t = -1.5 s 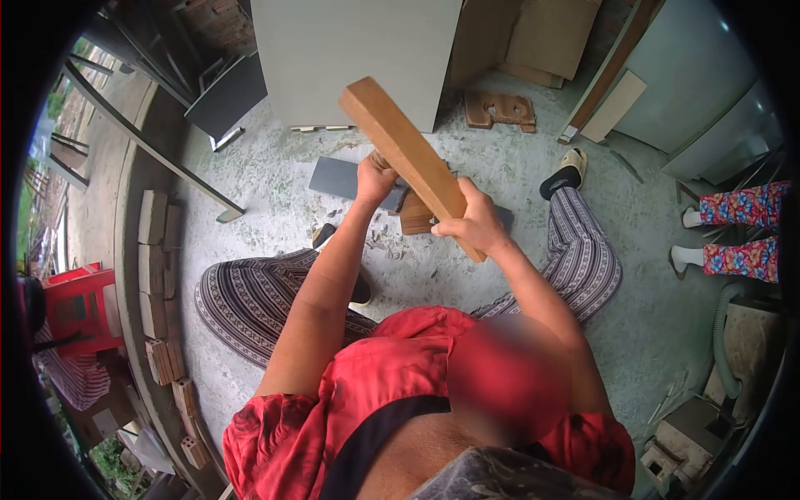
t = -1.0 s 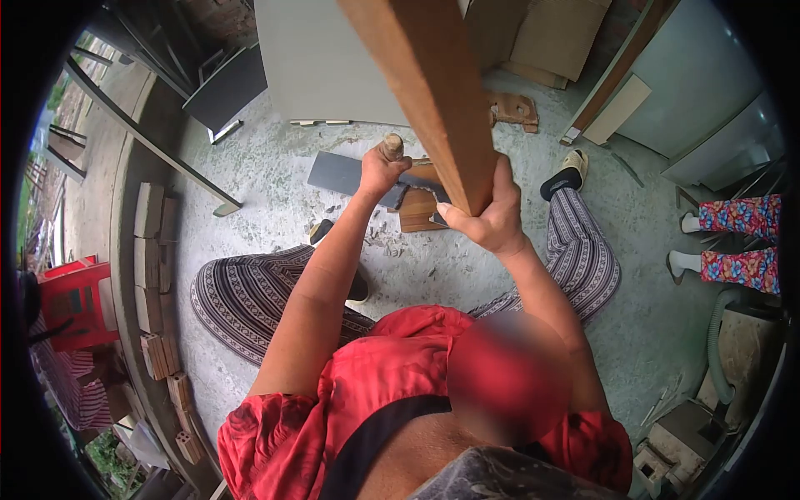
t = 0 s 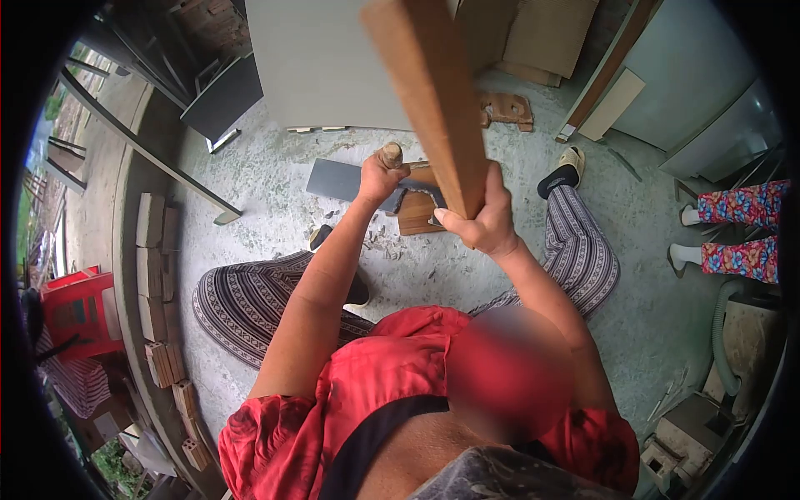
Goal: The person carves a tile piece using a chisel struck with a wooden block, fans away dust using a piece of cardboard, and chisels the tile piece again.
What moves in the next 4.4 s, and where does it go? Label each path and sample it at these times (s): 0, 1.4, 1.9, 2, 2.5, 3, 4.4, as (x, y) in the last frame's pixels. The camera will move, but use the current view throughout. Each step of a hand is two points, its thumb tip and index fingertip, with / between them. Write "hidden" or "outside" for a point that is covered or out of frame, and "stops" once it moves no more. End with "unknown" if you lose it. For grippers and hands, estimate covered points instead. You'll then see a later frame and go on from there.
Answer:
long wooden block: (438, 106) (401, 154) (465, 195) (464, 200) stops
wooden-handled chisel: (392, 164) (377, 167) (368, 154) (368, 154) (376, 149) (401, 149) (396, 151)
left hand: (404, 169)/(399, 163) (397, 166)/(390, 157) (381, 154)/(378, 154) (382, 157)/(376, 154) (390, 151)/(384, 151) (408, 154)/(402, 151) (409, 160)/(399, 156)
right hand: (448, 210)/(472, 162) (441, 220)/(453, 186) (454, 228)/(479, 213) (456, 235)/(479, 216) (351, 237)/(363, 157) (365, 242)/(351, 170) (368, 224)/(359, 186)

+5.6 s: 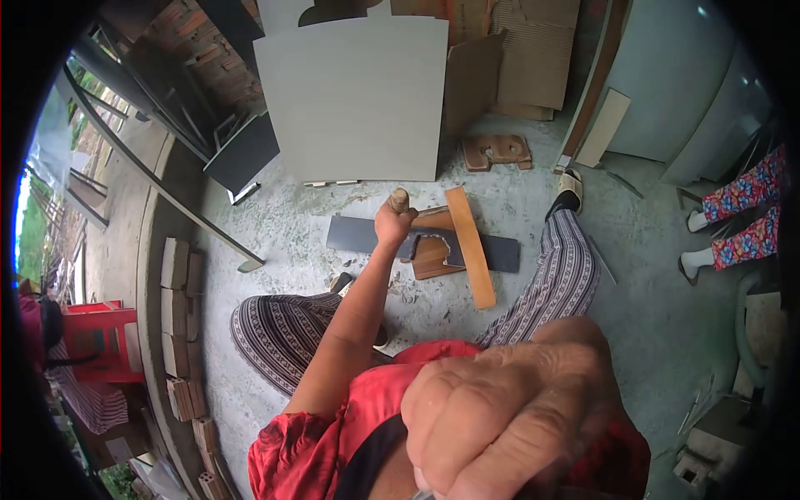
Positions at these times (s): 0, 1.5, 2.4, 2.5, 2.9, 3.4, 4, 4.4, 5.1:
right hand: outside (493, 488)/(470, 488) outside (619, 495)/outside (622, 451)/outside unknown

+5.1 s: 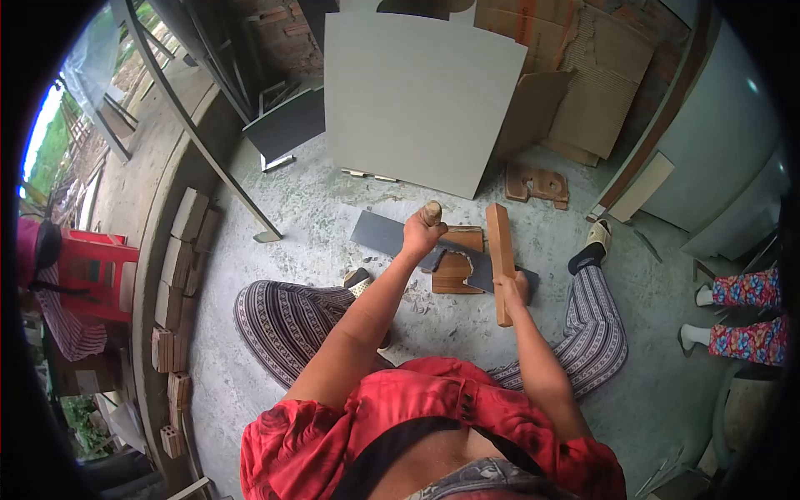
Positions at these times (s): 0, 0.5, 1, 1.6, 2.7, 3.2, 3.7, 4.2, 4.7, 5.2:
long wooden block: (502, 260) (466, 238) (477, 243) (494, 274) stops
wooden-handled chisel: (430, 220) (432, 229) (440, 227) (421, 259) (470, 271) stops
cardboard piece with green stripe: (531, 112) (531, 112) (531, 112) (531, 112) (534, 106) (576, 115) (584, 120) (586, 135) (583, 142) (584, 145)
left hand: (445, 228)/(437, 221) (445, 230)/(439, 217) (449, 234)/(443, 222) (431, 250)/(426, 256) (534, 140)/(519, 136) (547, 170)/(556, 151) (547, 120)/(565, 93) (547, 108)/(561, 94) (545, 116)/(562, 94) (539, 121)/(552, 100)
right hand: (495, 279)/(506, 276) (491, 290)/(502, 250) (482, 288)/(497, 257) (494, 305)/(510, 282) (542, 182)/(547, 182) (560, 132)/(566, 136) (577, 136)/(581, 149) (581, 146)/(579, 146) (581, 157)/(579, 157) (591, 154)/(587, 153)

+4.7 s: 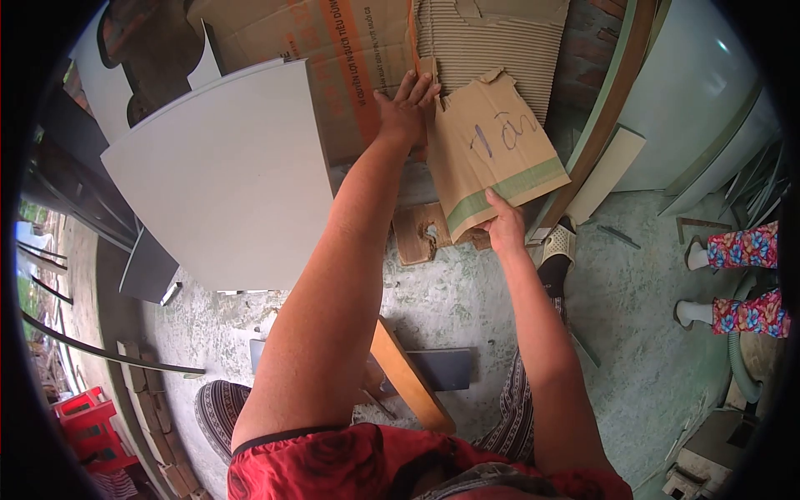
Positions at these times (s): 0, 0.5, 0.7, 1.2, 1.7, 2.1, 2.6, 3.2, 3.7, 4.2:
cardboard piece with green stripe: (492, 150) (495, 155) (491, 154) (478, 172) (480, 165) (471, 152) (481, 149) (543, 262) (477, 441) outside
left hand: (422, 129)/(439, 84) (415, 140)/(425, 101) (412, 143)/(423, 103) (410, 135)/(419, 100) (421, 150)/(420, 101) (418, 145)/(421, 107) (414, 144)/(420, 110) (423, 136)/(425, 107) (352, 268)/(367, 250) (215, 452)/(232, 437)
right hand: (490, 190)/(489, 183) (504, 180)/(500, 174) (494, 181)/(489, 176) (477, 210)/(469, 207) (485, 203)/(479, 200) (478, 224)/(484, 214) (539, 158)/(546, 160) (602, 332)/(603, 320) (634, 387)/(620, 317) outside/(472, 480)

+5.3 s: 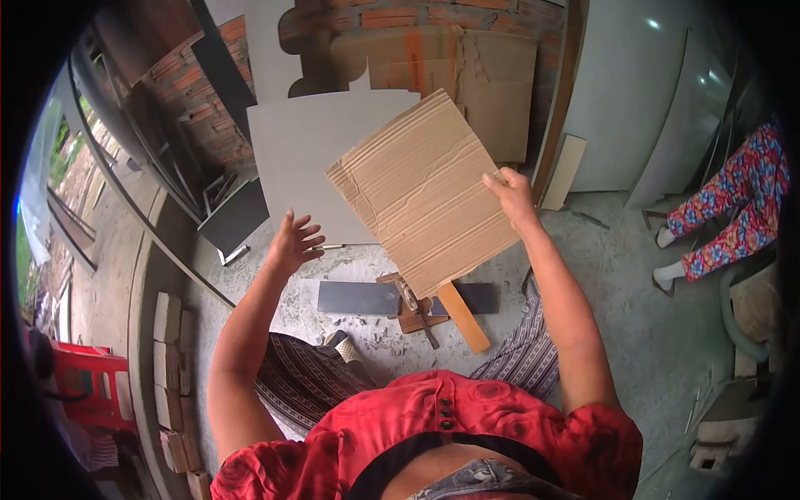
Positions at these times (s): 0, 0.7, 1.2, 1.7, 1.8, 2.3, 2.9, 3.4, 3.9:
cardboard piece with green stripe: (425, 194) (450, 192) (447, 230) (450, 239) (444, 236) (429, 249) (426, 246) (417, 256) (496, 153)
left hand: (296, 209)/(315, 218) (241, 204)/(255, 218) (254, 259)/(243, 257) (257, 257)/(247, 256) (259, 257)/(248, 257) (260, 258)/(250, 259) stops
right hand: (485, 176)/(497, 189) (498, 172)/(508, 176) (489, 187)/(493, 189) (488, 182)/(485, 190) (478, 188)/(489, 191) (475, 186)/(481, 193) (466, 191)/(473, 198) (463, 191)/(472, 198) (478, 181)/(474, 192)

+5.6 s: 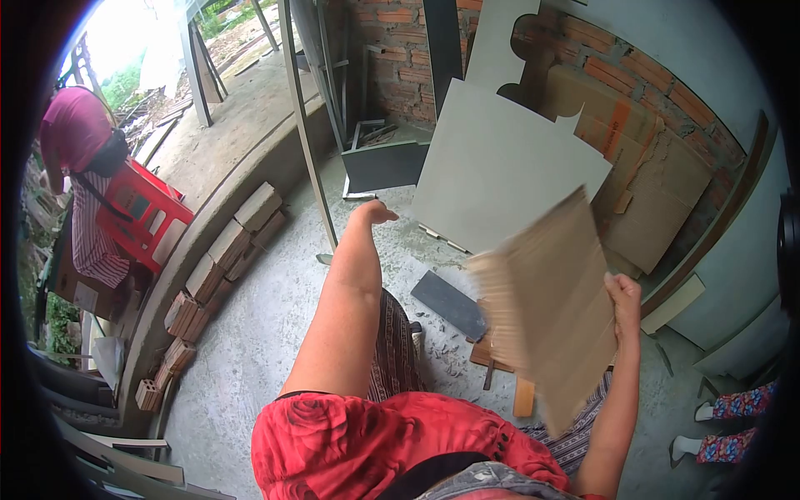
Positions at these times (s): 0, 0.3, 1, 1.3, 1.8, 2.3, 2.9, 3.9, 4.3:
cardboard piece with green stripe: (550, 306) (550, 297) (693, 306) (563, 294) (550, 302) (530, 309) (540, 304) (708, 323) (577, 280)
right hand: (609, 276)/(607, 283) (628, 269)/(620, 279) (648, 278)/(627, 279) (614, 276)/(616, 289) (605, 278)/(611, 287) (606, 277)/(602, 284) (611, 274)/(609, 284) (683, 294)/(669, 300) (645, 275)/(644, 283)

